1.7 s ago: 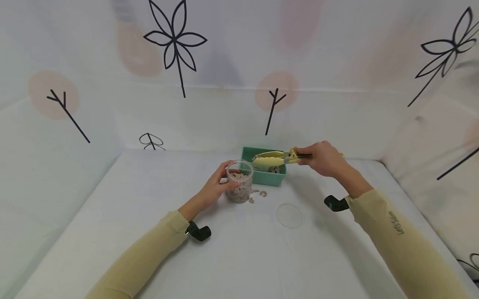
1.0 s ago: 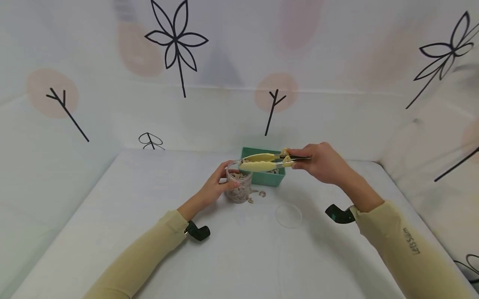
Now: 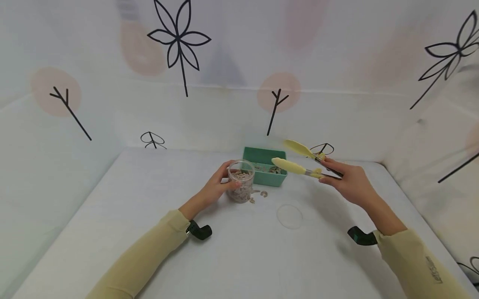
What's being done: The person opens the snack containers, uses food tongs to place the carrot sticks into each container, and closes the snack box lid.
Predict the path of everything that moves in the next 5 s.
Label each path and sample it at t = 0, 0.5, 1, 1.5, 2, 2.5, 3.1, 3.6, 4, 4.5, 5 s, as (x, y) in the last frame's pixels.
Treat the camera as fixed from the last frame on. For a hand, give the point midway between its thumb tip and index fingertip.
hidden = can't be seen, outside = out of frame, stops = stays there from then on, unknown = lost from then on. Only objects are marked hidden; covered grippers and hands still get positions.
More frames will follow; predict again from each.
yellow food tongs: (317, 168) (338, 190) stops
clear plastic snack jar: (240, 182) (240, 182) (240, 182) (241, 182) (241, 182) (240, 182) (240, 182) (237, 182) (237, 184) (247, 191) (251, 197)
clear round jar lid: (290, 217) (290, 217) (290, 217) (290, 217) (290, 217) (288, 216) (284, 217) (287, 209) (283, 202) (268, 189) (268, 193)
left hand: (246, 172) (245, 172) (245, 172) (245, 172) (245, 172) (244, 173) (245, 179) (243, 178) (244, 184) (255, 194) (260, 199)
right hand: (328, 172) (347, 196) (350, 195) (333, 192) (296, 209) (293, 217) (290, 217) (292, 206) (289, 200) (275, 187) (272, 192)

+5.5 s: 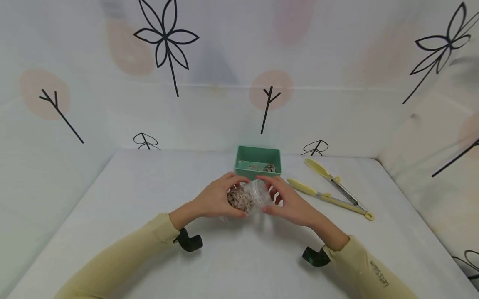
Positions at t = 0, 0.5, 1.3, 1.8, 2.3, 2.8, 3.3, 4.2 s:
right hand: (265, 192) (268, 189) (266, 193) (265, 202) (266, 196) stops

